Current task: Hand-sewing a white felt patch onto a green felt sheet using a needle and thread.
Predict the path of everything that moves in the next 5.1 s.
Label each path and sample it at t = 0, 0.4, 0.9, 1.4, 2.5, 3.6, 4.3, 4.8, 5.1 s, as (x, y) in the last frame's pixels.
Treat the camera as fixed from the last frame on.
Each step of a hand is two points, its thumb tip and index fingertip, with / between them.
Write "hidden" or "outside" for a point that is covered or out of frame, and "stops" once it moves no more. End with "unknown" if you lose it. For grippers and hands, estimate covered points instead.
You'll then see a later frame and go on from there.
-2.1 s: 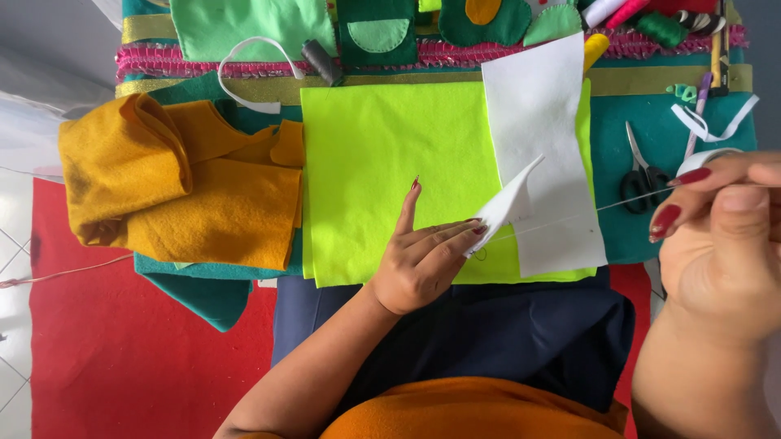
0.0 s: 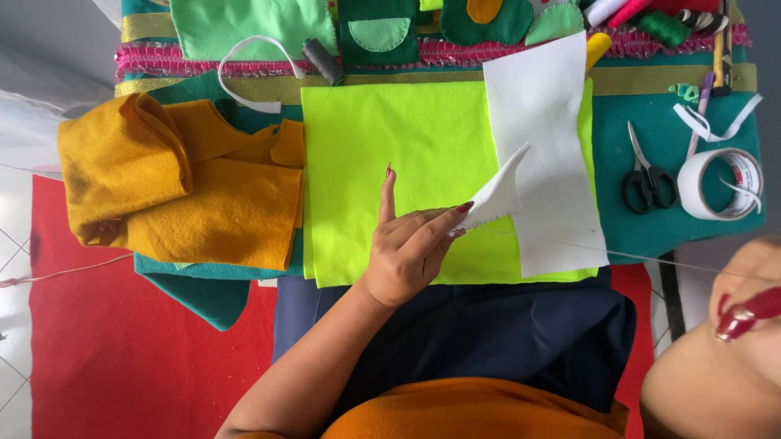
sewing needle with thread: (722, 283) (680, 291) (548, 315) (463, 245) (464, 243) (465, 249) (463, 250) (490, 248) (488, 234)
left hand: (454, 223)/(460, 209) (458, 225)/(469, 212) (458, 224)/(461, 208) (460, 235)/(465, 219) (452, 247)/(471, 219) (456, 249)/(476, 222) (457, 250)/(475, 222) (453, 240)/(470, 224) (453, 239)/(469, 228)
right hand: (722, 306)/(711, 320) (743, 267)/(710, 259) (564, 315)/(560, 298) (476, 248)/(464, 248) (472, 248)/(469, 237) (473, 249)/(467, 264) (474, 249)/(469, 261) (505, 252)/(490, 256) (508, 236)/(496, 237)

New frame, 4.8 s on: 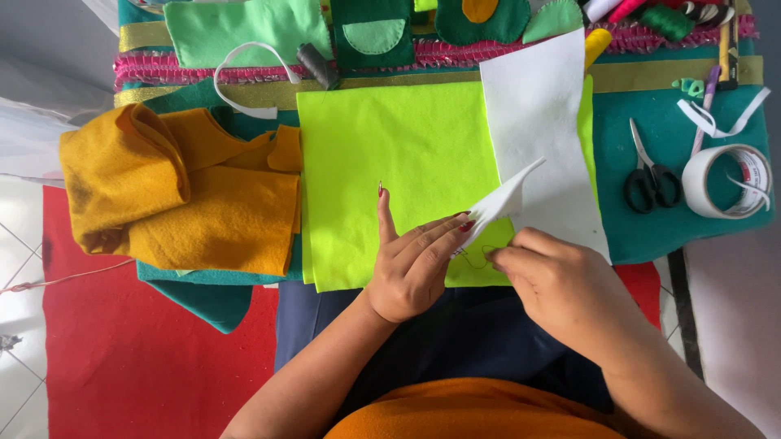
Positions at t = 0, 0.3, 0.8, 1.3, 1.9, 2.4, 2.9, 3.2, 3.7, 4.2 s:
sewing needle with thread: (489, 254) (486, 240) (480, 235) (481, 236) (481, 237) (482, 237) (477, 235) stops
right hand: (504, 258)/(490, 262) (507, 242)/(495, 243) (493, 229)/(484, 245) (497, 232)/(485, 247) (492, 230)/(483, 248) (498, 231)/(486, 247) (491, 228)/(485, 248) (491, 228)/(482, 247) (490, 228)/(478, 246) (488, 231)/(475, 247)

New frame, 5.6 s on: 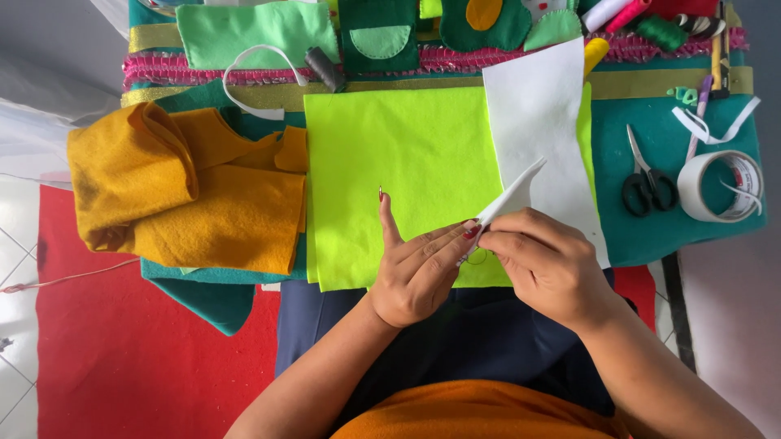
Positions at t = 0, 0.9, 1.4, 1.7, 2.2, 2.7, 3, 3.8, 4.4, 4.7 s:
small white felt patch: (502, 206) (498, 211) (503, 212) (493, 210) (490, 204) (488, 211) (491, 210) (493, 216) stops
sewing needle with thread: (477, 239) (721, 289) (617, 265) (559, 252) (471, 232) (503, 225) (464, 259) stops
left hand: (456, 259)/(476, 233) (451, 241)/(462, 228) (456, 252)/(475, 232) (452, 250)/(469, 231) (458, 248)/(465, 237) (458, 251)/(465, 232) (456, 253)/(465, 232) (457, 262)/(467, 238) stops
right hand: (485, 229)/(475, 246) outside unknown

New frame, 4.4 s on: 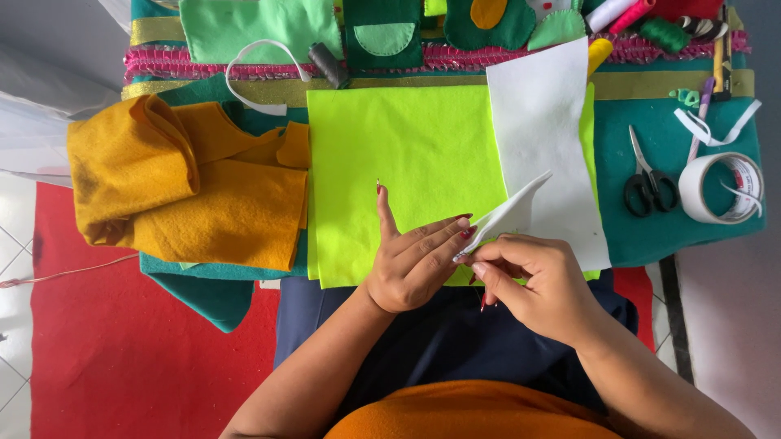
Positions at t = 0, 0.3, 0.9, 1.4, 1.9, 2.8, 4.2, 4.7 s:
small white felt patch: (502, 216) (500, 213) (486, 221) (491, 221) (496, 209) (482, 219) stops
sewing needle with thread: (467, 257) (471, 253) (473, 223) (522, 182) (476, 242) (533, 309) hidden hidden
left hand: (462, 260)/(473, 236) (459, 255)/(472, 235) (457, 253)/(472, 236) (445, 241)/(454, 232) (456, 246)/(466, 232) (429, 232)/(442, 226) (440, 238)/(442, 230) (434, 245)/(440, 229)
right hand: (478, 262)/(468, 272) (481, 253)/(482, 250) (482, 219)/(477, 222) (529, 188)/(537, 174) (492, 242)/(482, 242) (522, 307)/(513, 289) unknown

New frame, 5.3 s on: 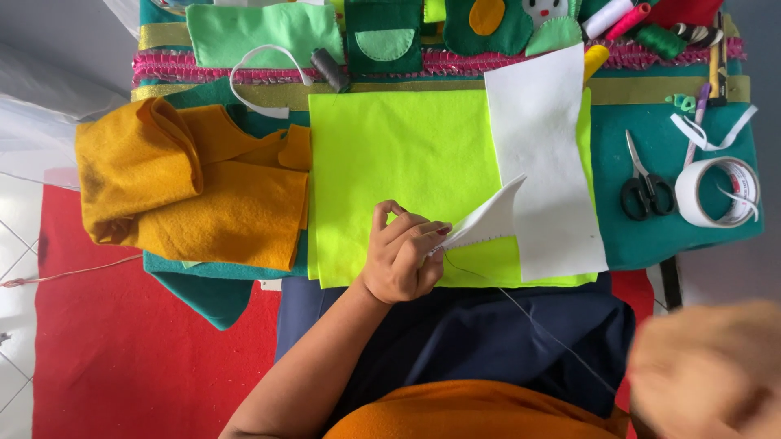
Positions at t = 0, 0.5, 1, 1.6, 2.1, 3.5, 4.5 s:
sewing needle with thread: hidden (449, 254) (448, 252) (452, 255) (464, 232) (473, 231) (448, 296)
left hand: (433, 243)/(439, 239) (440, 259)/(446, 243) (439, 256)/(446, 237) (448, 259)/(453, 244) (446, 255)/(451, 240) (431, 231)/(437, 224) (438, 229)/(439, 218)
right hand: (675, 419)/(719, 428) (454, 264)/(447, 258) (451, 261)/(442, 254) (456, 257)/(451, 260) (479, 228)/(470, 227) (497, 248)/(487, 249) (460, 279)/(446, 284)

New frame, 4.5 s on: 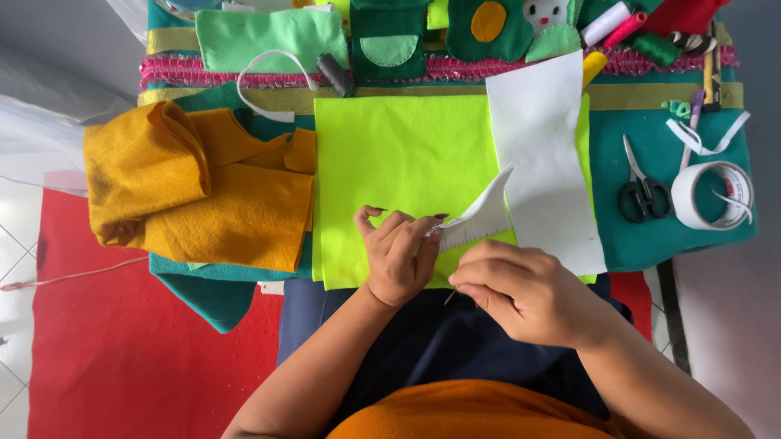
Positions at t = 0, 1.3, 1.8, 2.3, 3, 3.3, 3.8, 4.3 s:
sewing needle with thread: (450, 295) (651, 308) hidden hidden (450, 246) (448, 249) (449, 246) (441, 228)
left hand: (439, 231)/(440, 220) (445, 221)/(438, 218) (447, 223)/(439, 211) (453, 231)/(449, 222) (443, 237)/(450, 223) (446, 239)/(453, 225) (449, 244)/(453, 230) (446, 242)/(451, 234)
right hand: (461, 278)/(448, 283) (754, 364)/(691, 350) unknown

